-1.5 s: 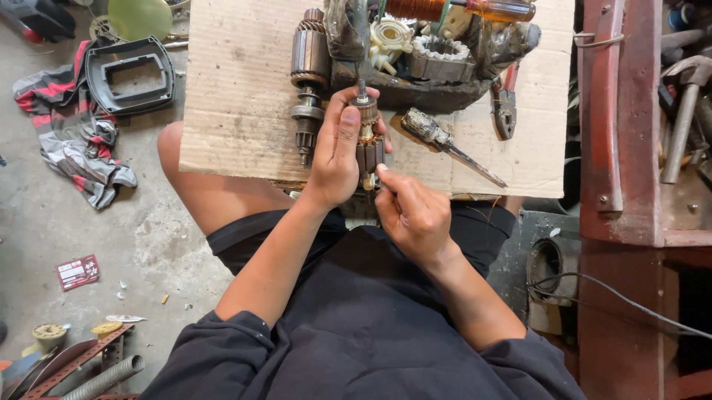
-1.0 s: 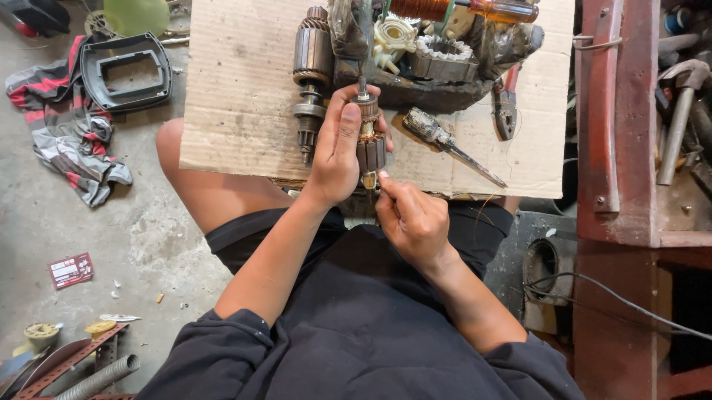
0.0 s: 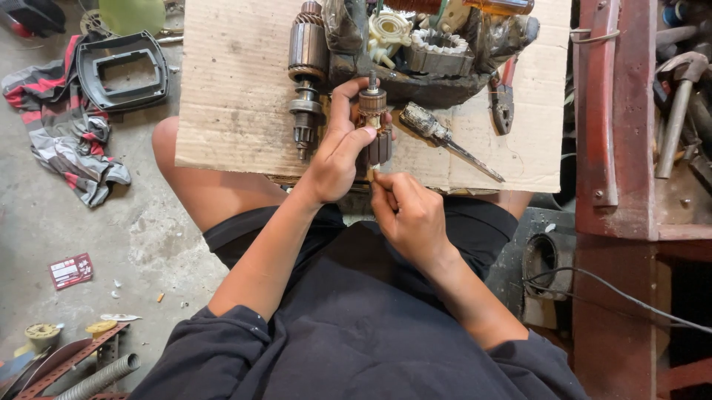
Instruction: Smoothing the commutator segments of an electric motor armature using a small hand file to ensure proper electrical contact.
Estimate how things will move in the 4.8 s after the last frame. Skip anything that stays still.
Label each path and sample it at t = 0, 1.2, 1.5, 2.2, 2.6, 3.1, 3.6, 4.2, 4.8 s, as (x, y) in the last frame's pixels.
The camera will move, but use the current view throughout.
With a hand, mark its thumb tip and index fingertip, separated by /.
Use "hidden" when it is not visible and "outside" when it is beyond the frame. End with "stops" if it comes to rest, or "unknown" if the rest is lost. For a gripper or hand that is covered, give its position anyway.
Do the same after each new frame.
thin copper wire strand: (374, 173) (393, 138) (394, 130) (394, 114) (393, 116) (391, 124) (395, 130) stops
left hand: (367, 129)/(371, 79) (378, 131)/(387, 84) (381, 135)/(391, 88) (375, 134)/(390, 90) (363, 116)/(377, 80) (363, 113)/(377, 76) (366, 115)/(380, 80) (373, 121)/(382, 84) (371, 121)/(377, 84)
right hand: (376, 181)/(374, 179) (396, 135)/(396, 132) (396, 128)/(398, 124) (397, 111)/(400, 110) (397, 118)/(402, 116) (396, 126)/(402, 126) (397, 128)/(402, 130) (402, 123)/(407, 123) (401, 130)/(407, 129)

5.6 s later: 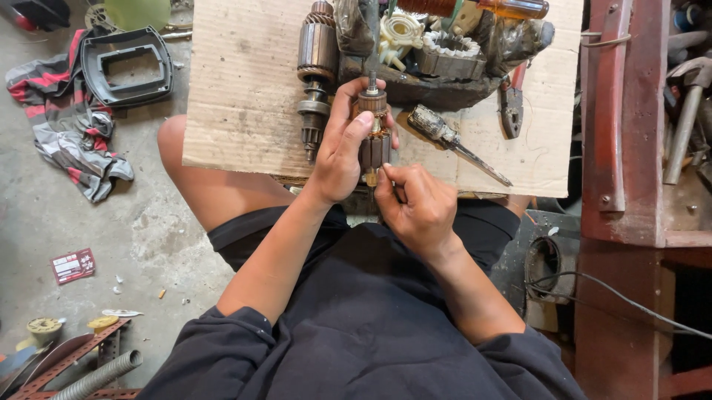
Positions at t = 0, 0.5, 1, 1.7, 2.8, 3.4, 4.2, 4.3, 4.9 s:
small motor armature with copper windings: (374, 136) (373, 135) (377, 132) (401, 125) (385, 123) (387, 124) (393, 129) (395, 130) (396, 135)
thin copper wire strand: (383, 168) (377, 178) (385, 169) hidden (398, 158) (404, 156) (404, 150) (405, 150) (414, 140)
left hand: (365, 111)/(378, 82) (363, 110)/(377, 82) (363, 108)/(375, 75) (409, 159)/(382, 92) (372, 130)/(385, 98) (387, 159)/(381, 98) (392, 167)/(395, 103) (393, 168)/(394, 106) (394, 173)/(398, 111)
right hand: (381, 167)/(383, 165) (370, 179)/(374, 177) (380, 177)/(385, 168) (399, 163)/(409, 174) (400, 157)/(406, 158) (410, 151)/(413, 151) (406, 145)/(410, 145) (407, 143)/(410, 144) (418, 135)/(421, 135)

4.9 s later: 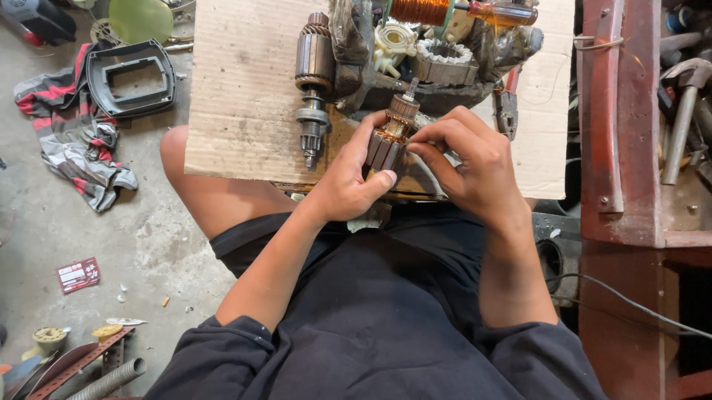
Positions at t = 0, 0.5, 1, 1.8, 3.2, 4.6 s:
small motor armature with copper windings: (392, 140) (397, 142) (396, 146) (398, 143) (374, 132) (378, 140)
thin copper wire strand: (408, 144) (411, 138) (423, 128) (410, 123) (377, 180) (404, 171)
left hand: (390, 178)/(393, 117) (392, 180)/(399, 121) (394, 182)/(403, 128) (390, 169)/(396, 117) (365, 145)/(371, 103) (368, 152)/(389, 114)
right hand: (412, 139)/(415, 139) (410, 135)/(417, 135) (422, 121)/(431, 121) (412, 119)/(417, 126) (375, 183)/(373, 183) (409, 167)/(414, 165)

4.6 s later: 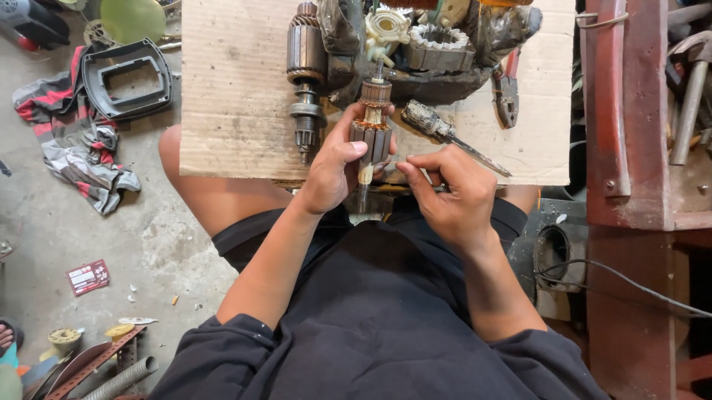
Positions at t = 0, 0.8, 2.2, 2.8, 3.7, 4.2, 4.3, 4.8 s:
small motor armature with copper windings: (372, 132) (370, 130) (373, 131) (383, 133) (389, 140) (376, 134) (366, 127) (364, 126)
thin copper wire strand: (398, 163) (397, 163) (399, 171) (400, 155) (417, 122) (414, 154) (402, 163) (395, 184)
left hand: (361, 145)/(383, 104) (361, 143)/(382, 105) (364, 144)/(381, 106) (381, 159)/(390, 114) (375, 162)/(399, 119) (366, 145)/(383, 114) (359, 135)/(374, 104) (359, 134)/(371, 98)
right hand: (403, 159)/(409, 156) (401, 157)/(410, 158) (404, 170)/(416, 174) (406, 149)/(418, 153) (417, 117)/(427, 116) (421, 147)/(427, 146) (411, 163)/(420, 162) (401, 181)/(411, 182)

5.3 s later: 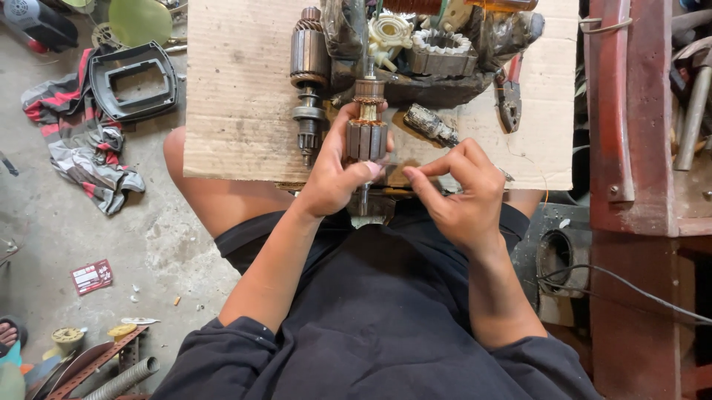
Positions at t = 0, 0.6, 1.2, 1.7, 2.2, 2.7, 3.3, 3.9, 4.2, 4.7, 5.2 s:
small motor armature with copper windings: (367, 130) (380, 138) (386, 145) (386, 144) (384, 145) (383, 144) (386, 145) (385, 144) (375, 137) (379, 137) (385, 142)
thin copper wire strand: (405, 169) (412, 152) (413, 122) (403, 122) (393, 130) (400, 134) (402, 127) (395, 126) (384, 136) (394, 135) (402, 128)
left hand: (378, 167)/(381, 107) (386, 171)/(386, 114) (380, 187)/(397, 129) (384, 190)/(397, 127) (382, 184)/(393, 122) (384, 184)/(393, 122) (385, 183)/(394, 119) (386, 181)/(393, 120) (382, 176)/(376, 108) (382, 177)/(379, 108) (392, 174)/(390, 106)
right hand: (409, 168)/(419, 170) (418, 146)/(427, 145) (415, 113)/(418, 113) (405, 116)/(412, 117) (396, 127)/(397, 125) (405, 132)/(400, 131) (407, 126)/(402, 126) (396, 123)/(394, 120) (380, 144)/(385, 139) (394, 140)/(400, 130) (408, 130)/(406, 124)

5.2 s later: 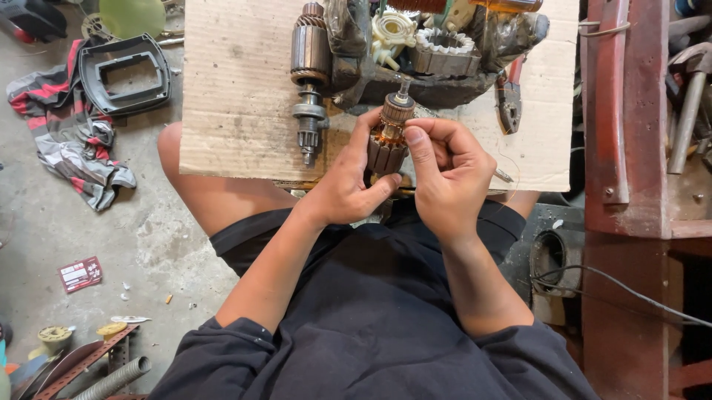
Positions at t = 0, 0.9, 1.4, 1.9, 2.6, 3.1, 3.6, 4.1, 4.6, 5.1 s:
small motor armature with copper windings: (389, 141) (387, 140) (386, 140) (374, 135) (365, 131) (368, 131) (374, 125) (373, 125) (379, 128) (377, 133)
thin copper wire strand: (407, 127) (404, 133) (402, 135) (386, 159) (371, 173) (373, 170) (377, 165) (379, 164) (389, 166) (384, 175)
left hand: (395, 173)/(395, 105) (391, 175)/(393, 108) (387, 174)/(391, 108) (369, 147)/(383, 108) (350, 131)/(367, 108) (341, 118)/(373, 100) (361, 118)/(384, 123) (377, 126)/(379, 116) (387, 139)/(381, 97) (370, 137)/(389, 109)
right hand: (413, 129)/(411, 122) (412, 141)/(404, 129) (408, 144)/(400, 130) (389, 168)/(380, 155) (375, 181)/(364, 166) (377, 182)/(366, 170) (383, 176)/(372, 168) (379, 176)/(376, 166) (387, 168)/(387, 161) (380, 178)/(382, 169)

